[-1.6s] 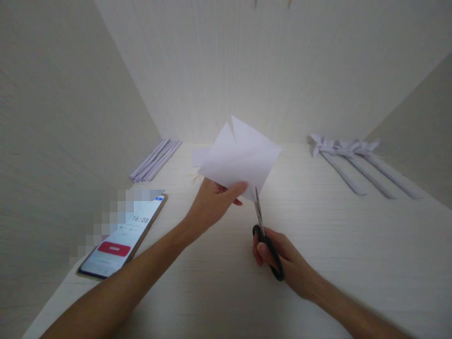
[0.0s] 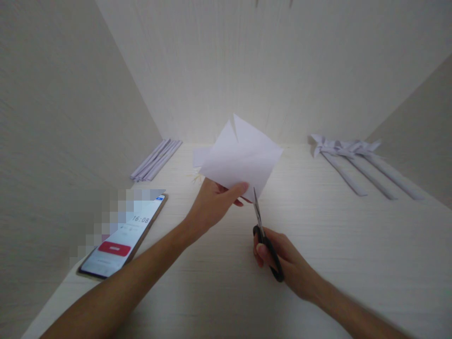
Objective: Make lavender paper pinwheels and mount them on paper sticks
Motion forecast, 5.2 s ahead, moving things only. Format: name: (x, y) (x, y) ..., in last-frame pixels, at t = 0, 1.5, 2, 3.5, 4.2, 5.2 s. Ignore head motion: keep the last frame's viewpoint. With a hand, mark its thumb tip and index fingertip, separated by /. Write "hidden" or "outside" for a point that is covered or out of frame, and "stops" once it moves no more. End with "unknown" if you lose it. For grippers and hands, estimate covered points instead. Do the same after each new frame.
lavender paper square with corner slits: (242, 157) (244, 157) (244, 158) (248, 163) (254, 171) (253, 172)
left hand: (250, 182)/(250, 181) (252, 184)/(252, 185) (252, 184)/(251, 185) (256, 190)/(256, 196) (260, 198)/(261, 203) (260, 198)/(260, 203)

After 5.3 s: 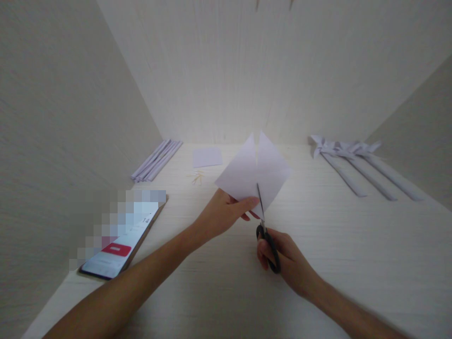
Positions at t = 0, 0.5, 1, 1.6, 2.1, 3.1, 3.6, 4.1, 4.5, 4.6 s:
lavender paper square with corner slits: (254, 173) (254, 173) (256, 173) (257, 174) (257, 176) (258, 185) (260, 186) (238, 156) (242, 161) (242, 161)
left hand: (261, 200)/(261, 204) (261, 200)/(261, 204) (263, 199)/(259, 199) (239, 172)/(233, 180) (239, 173)/(234, 181) (243, 199)/(240, 197) (255, 208)/(246, 216) (245, 176)/(241, 189) (249, 180)/(246, 197) (248, 181)/(245, 202)
right hand: (255, 238)/(263, 257) (255, 237)/(263, 257) (254, 235)/(263, 255) (255, 238)/(264, 258) (256, 238)/(264, 258) (265, 248)/(265, 263) (268, 239)/(266, 257) (261, 238)/(261, 255) (254, 241)/(262, 260) (255, 240)/(262, 259)

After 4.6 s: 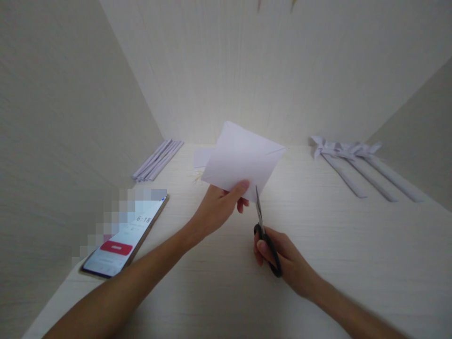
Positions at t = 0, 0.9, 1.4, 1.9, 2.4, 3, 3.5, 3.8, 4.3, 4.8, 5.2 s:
lavender paper square with corner slits: (242, 161) (238, 162) (239, 161) (239, 162) (241, 161) (243, 160) (243, 160) (243, 160) (243, 161) (242, 163) (248, 169)
left hand: (249, 181)/(245, 202) (248, 193)/(254, 202) (248, 192)/(252, 202) (248, 192)/(253, 201) (249, 194)/(253, 203) (248, 194)/(254, 204) (248, 194)/(253, 205) (248, 195)/(253, 206) (248, 195)/(253, 205) (249, 196)/(254, 205) (252, 201)/(253, 211)

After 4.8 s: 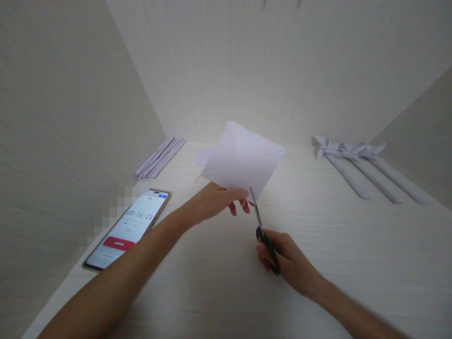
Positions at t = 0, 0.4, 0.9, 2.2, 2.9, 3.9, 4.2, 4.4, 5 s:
lavender paper square with corner slits: (243, 161) (249, 168) (253, 173) (252, 173) (254, 177) (239, 187) (250, 208) (250, 208) (237, 203)
black-handled scissors: (263, 233) (263, 234) (264, 234) (263, 231) (264, 231) (295, 216) (295, 217) (292, 215) (294, 213)
left hand: (249, 194)/(254, 204) (252, 200)/(253, 210) (256, 206)/(251, 218) (256, 207)/(254, 218) (258, 210)/(259, 219) (244, 198)/(246, 205) (255, 217)/(252, 235) (259, 221)/(253, 239) (250, 214)/(247, 228)
right hand: (252, 243)/(264, 261) (253, 242)/(264, 261) (255, 241)/(263, 261) (253, 240)/(264, 258) (253, 238)/(262, 256) (263, 226)/(272, 228) (263, 226)/(275, 227) (263, 226)/(274, 227) (267, 224)/(276, 224)

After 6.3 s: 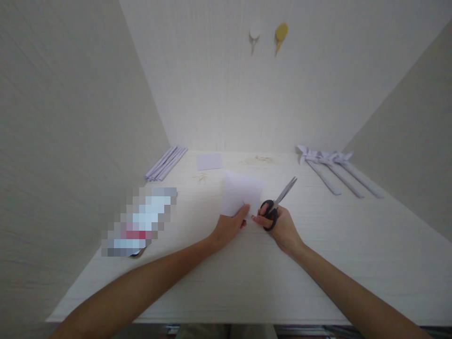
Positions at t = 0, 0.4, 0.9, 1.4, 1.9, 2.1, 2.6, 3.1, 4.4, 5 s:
lavender paper square with corner slits: (242, 194) (243, 195) (244, 196) (245, 197) (244, 197) (243, 197) (243, 196) (233, 191) (217, 183) (218, 183)
black-handled scissors: (275, 204) (276, 204) (276, 206) (276, 205) (276, 205) (276, 205) (278, 205) (277, 202) (256, 221) (256, 221)
left hand: (248, 204)/(244, 220) (247, 205)/(245, 221) (249, 206)/(247, 222) (249, 206)/(247, 221) (250, 207)/(248, 220) (251, 208)/(247, 224) (253, 208)/(249, 224) (246, 202)/(245, 214) (233, 188)/(235, 193) (234, 189)/(236, 193)
right hand: (253, 218)/(261, 215) (254, 217)/(262, 215) (253, 216)/(262, 215) (253, 217)/(262, 216) (253, 217)/(263, 216) (253, 217)/(264, 215) (253, 215)/(264, 215) (255, 212)/(262, 212) (251, 226)/(266, 244) (251, 225)/(266, 243)

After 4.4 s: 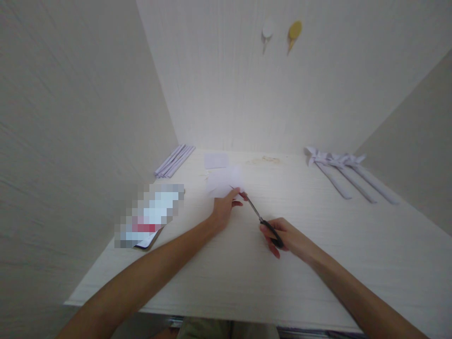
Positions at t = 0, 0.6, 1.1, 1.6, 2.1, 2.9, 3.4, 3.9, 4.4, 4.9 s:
lavender paper square with corner slits: (225, 182) (225, 182) (225, 182) (225, 182) (225, 182) (225, 182) (225, 182) (225, 182) (222, 181) (245, 190)
black-handled scissors: (263, 221) (262, 221) (262, 222) (262, 221) (262, 221) (262, 221) (262, 221) (262, 222) (264, 219) (281, 201)
left hand: (240, 188)/(242, 192) (241, 188)/(243, 193) (241, 189)/(242, 192) (241, 189)/(242, 192) (241, 189)/(243, 192) (241, 189)/(243, 192) (240, 188)/(243, 192) (240, 189)/(242, 192) (239, 187)/(241, 191) (257, 203)/(256, 210)
right hand: (257, 226)/(271, 245) (257, 225)/(272, 244) (258, 225)/(271, 245) (257, 226)/(272, 244) (257, 226)/(271, 244) (257, 225)/(271, 244) (256, 225)/(271, 242) (256, 225)/(270, 243) (257, 224)/(271, 240) (266, 208)/(268, 214)

